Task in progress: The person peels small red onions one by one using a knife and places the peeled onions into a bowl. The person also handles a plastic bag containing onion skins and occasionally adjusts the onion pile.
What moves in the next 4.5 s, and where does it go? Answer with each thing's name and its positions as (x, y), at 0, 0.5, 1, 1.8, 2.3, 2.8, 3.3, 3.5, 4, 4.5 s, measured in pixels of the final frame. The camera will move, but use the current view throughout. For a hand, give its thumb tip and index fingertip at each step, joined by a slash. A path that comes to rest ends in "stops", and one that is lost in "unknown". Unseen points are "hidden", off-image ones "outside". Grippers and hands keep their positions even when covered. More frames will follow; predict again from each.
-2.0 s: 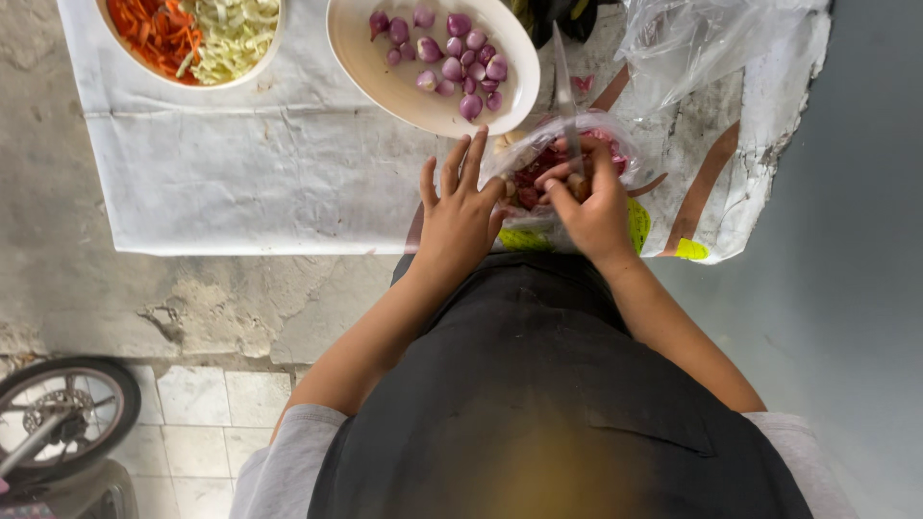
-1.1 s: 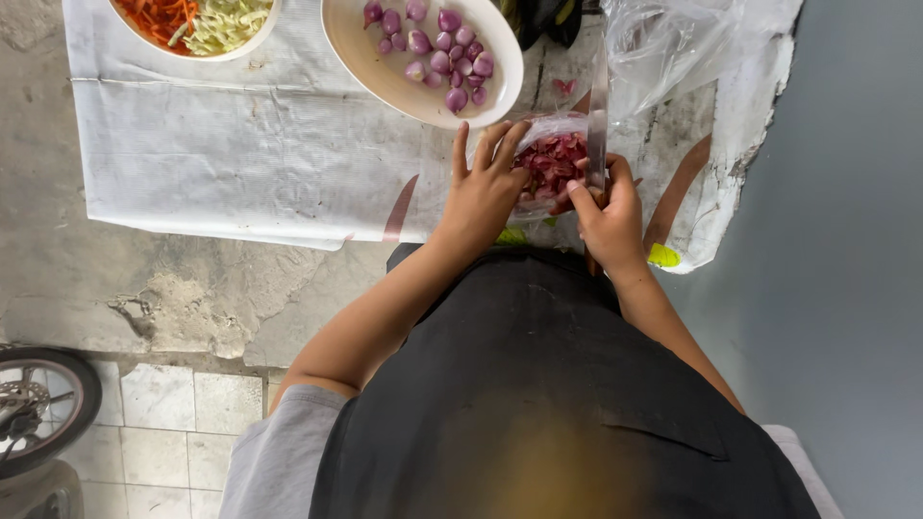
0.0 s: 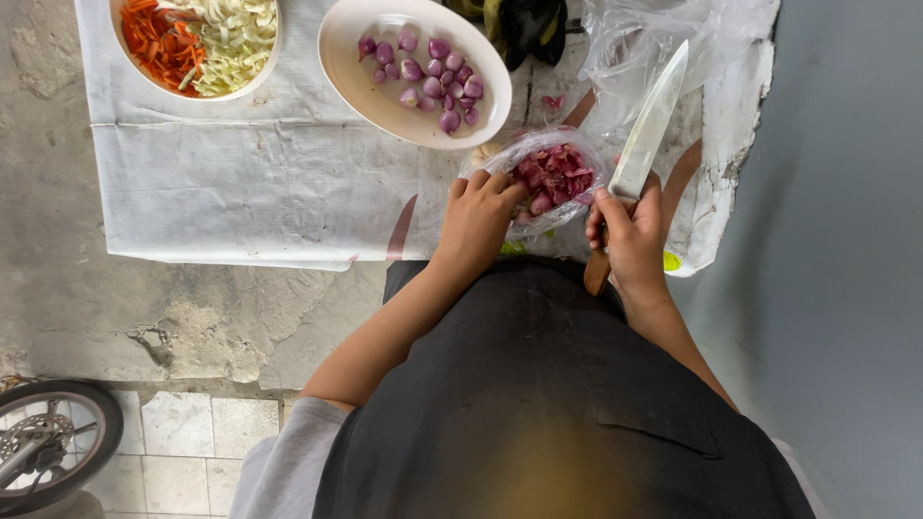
kitchen knife with wooden handle: (635, 166) (580, 167) (558, 180) (530, 200) (548, 188) (519, 197) (561, 164) (578, 147) (521, 193) (533, 167)
left hand: (508, 206)/(524, 192) (518, 198)/(520, 188) (529, 194)/(542, 178) (529, 208)/(536, 183) (537, 198)/(538, 182) (516, 192)/(534, 173) (526, 183)/(542, 187) (513, 186)/(529, 181) (520, 194)/(532, 171) (523, 187)/(534, 174)
right hand: (601, 192)/(615, 169) (571, 205)/(579, 177) (570, 217)/(567, 185) (550, 230)/(550, 190) (562, 205)/(549, 183) (536, 221)/(542, 183) (590, 196)/(569, 225) (600, 175)/(585, 206) (546, 218)/(545, 173) (562, 203)/(545, 185)

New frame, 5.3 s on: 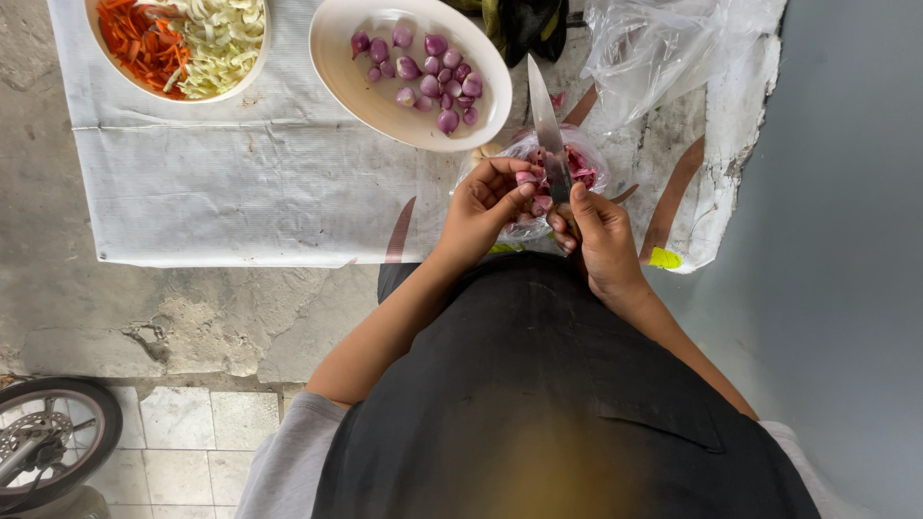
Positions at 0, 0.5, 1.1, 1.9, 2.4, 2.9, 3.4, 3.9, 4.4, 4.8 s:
kitchen knife with wooden handle: (555, 161) (544, 164) (558, 157) (576, 155) (551, 176) (537, 175) (556, 164) (564, 162) (539, 173) (511, 198)
small red onion: (526, 180) (523, 182) (526, 185) (516, 187) (524, 191) (530, 189) (512, 195) (523, 192) (505, 181) (522, 186)
left hand: (525, 188)/(527, 169) (522, 183)/(523, 153) (529, 197)/(532, 168) (525, 185)/(525, 180) (531, 203)/(521, 159) (536, 201)/(529, 156) (515, 189)/(528, 161) (523, 187)/(538, 167) (497, 168)/(515, 154) (502, 175)/(536, 162)
right hand: (580, 188)/(558, 216) (571, 197)/(549, 172) (582, 195)/(558, 178) (593, 188)/(567, 191) (577, 201)/(567, 195) (567, 205)/(546, 186) (583, 197)/(564, 212) (585, 194)/(560, 209) (561, 199)/(568, 189) (533, 221)/(536, 179)

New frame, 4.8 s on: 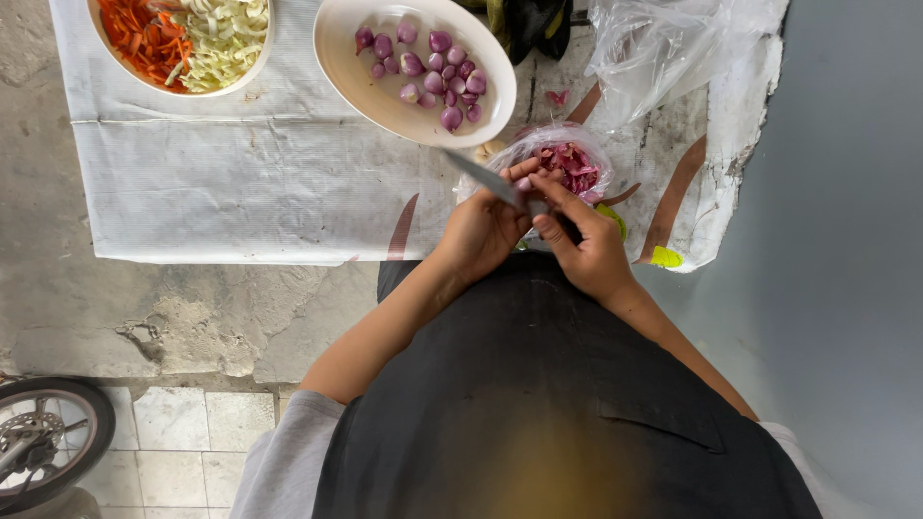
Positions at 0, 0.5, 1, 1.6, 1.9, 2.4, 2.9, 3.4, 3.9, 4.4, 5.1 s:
kitchen knife with wooden handle: (512, 196) (532, 170) (552, 184) (525, 182) (570, 155) (563, 163) (566, 173) (531, 194) (524, 213) (531, 203) (529, 186)
small red onion: (524, 185) (539, 189) (542, 188) (533, 200) (501, 161) (434, 85) stops
small red onion: hidden hidden hidden hidden hidden (526, 192) (534, 191) (537, 183) (532, 201) (541, 205) (531, 192)
left hand: (503, 174)/(538, 160) (527, 184)/(535, 172) (531, 197)/(543, 178) (529, 198)/(545, 176) (493, 173)/(510, 137) (508, 187)/(513, 171) (523, 208)/(530, 180) (533, 198)/(538, 174) (528, 215)/(536, 198) (538, 221)/(543, 199) (518, 190)/(536, 173)
right hand: (534, 220)/(538, 178) (558, 206)/(549, 177) (563, 213)/(549, 178) (553, 213)/(550, 181) (590, 194)/(574, 174) (583, 192)/(573, 178) (580, 200)/(572, 177) (553, 225)/(561, 177) (548, 237)/(547, 191) (559, 229)/(554, 195) (558, 216)/(546, 193)

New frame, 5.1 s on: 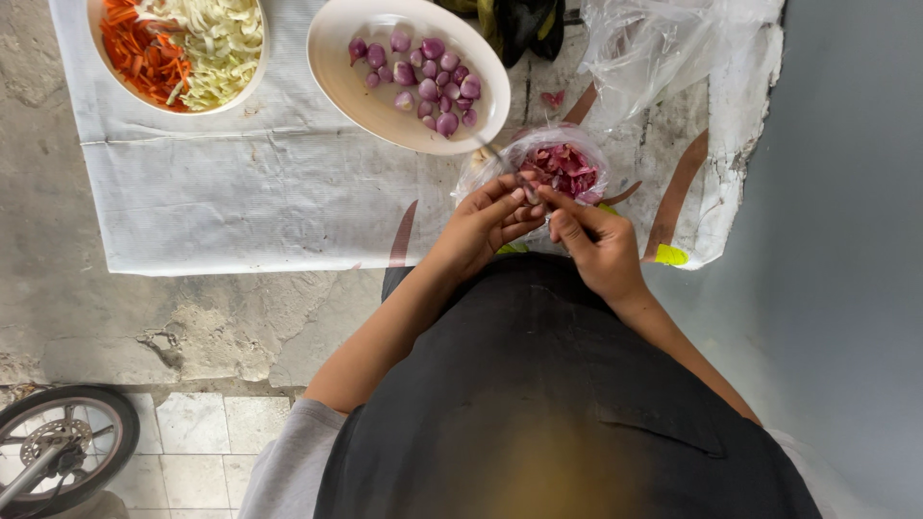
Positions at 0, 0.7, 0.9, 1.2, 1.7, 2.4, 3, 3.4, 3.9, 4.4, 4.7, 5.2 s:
kitchen knife with wooden handle: (526, 187) (551, 167) (526, 179) (520, 188) (555, 163) (524, 174) (514, 189) (515, 186) (532, 170) (526, 189) (543, 193) (536, 186)
left hand: (516, 192)/(534, 174) (521, 194)/(533, 170) (517, 192)/(527, 171) (519, 201)/(523, 173) (518, 185)/(534, 165) (530, 206)/(527, 178) (524, 204)/(523, 182) (522, 203)/(517, 188) (526, 203)/(530, 185) (527, 207)/(525, 191) (527, 201)/(528, 178) (522, 200)/(523, 180)
right hand: (556, 217)/(543, 194) (573, 191)/(577, 192) (556, 212)/(553, 177) (542, 216)/(543, 174) (577, 194)/(555, 173) (549, 206)/(541, 177) (545, 217)/(537, 181) (540, 216)/(537, 180) (559, 204)/(542, 183) (549, 217)/(540, 186) (555, 217)/(548, 185) (555, 207)/(537, 185)

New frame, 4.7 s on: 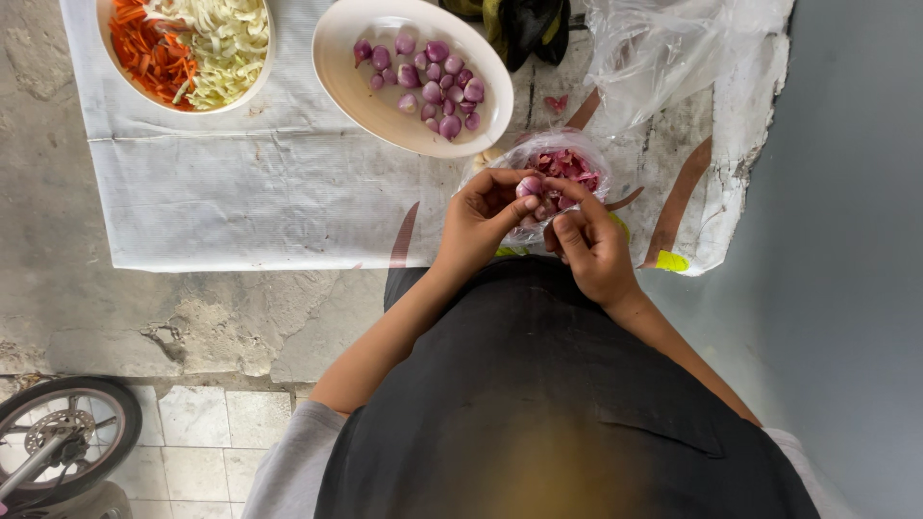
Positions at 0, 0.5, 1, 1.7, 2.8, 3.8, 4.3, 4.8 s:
kitchen knife with wooden handle: (545, 195) (539, 187) (547, 191) (537, 172) (587, 149) (512, 194) (550, 176) (546, 186)
left hand: (530, 202)/(531, 180) (525, 201)/(525, 181) (518, 199)/(523, 174) (518, 199)/(523, 171) (513, 202)/(523, 169) (505, 196)/(524, 178) (514, 200)/(530, 173) (514, 201)/(512, 178)
right hand: (557, 218)/(551, 187) (558, 208)/(539, 187) (562, 209)/(553, 189) (571, 191)/(549, 221) (601, 183)/(580, 209) (535, 220)/(532, 185) (567, 199)/(554, 177) (555, 206)/(556, 194)

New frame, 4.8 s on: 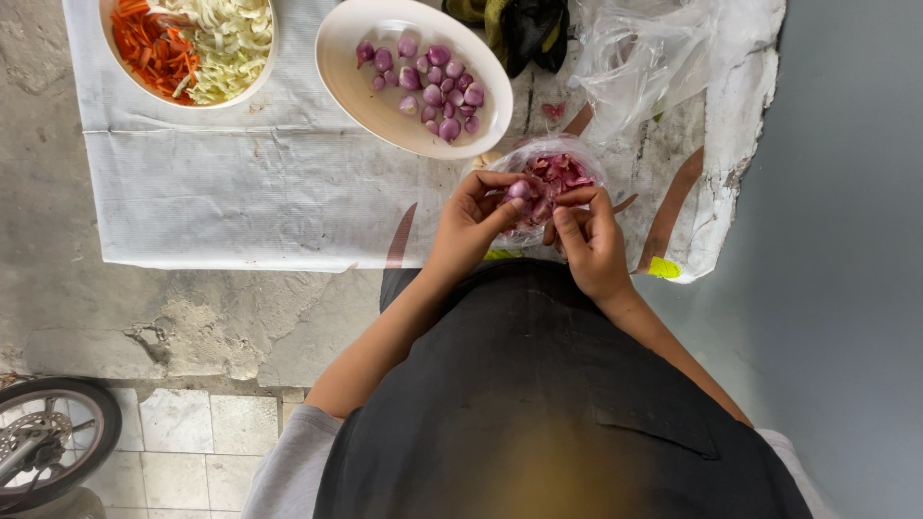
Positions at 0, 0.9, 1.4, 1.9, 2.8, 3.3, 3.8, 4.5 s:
kitchen knife with wooden handle: (549, 190) (513, 196) (558, 163) (521, 191) (548, 177) (521, 184) (562, 178) (510, 201)
right hand: (558, 210)/(559, 199) (539, 223)/(538, 187) (578, 200)/(561, 182) (549, 223)/(548, 184) (570, 207)/(550, 186) (546, 218)/(538, 188) (581, 205)/(568, 181) (534, 230)/(539, 187)

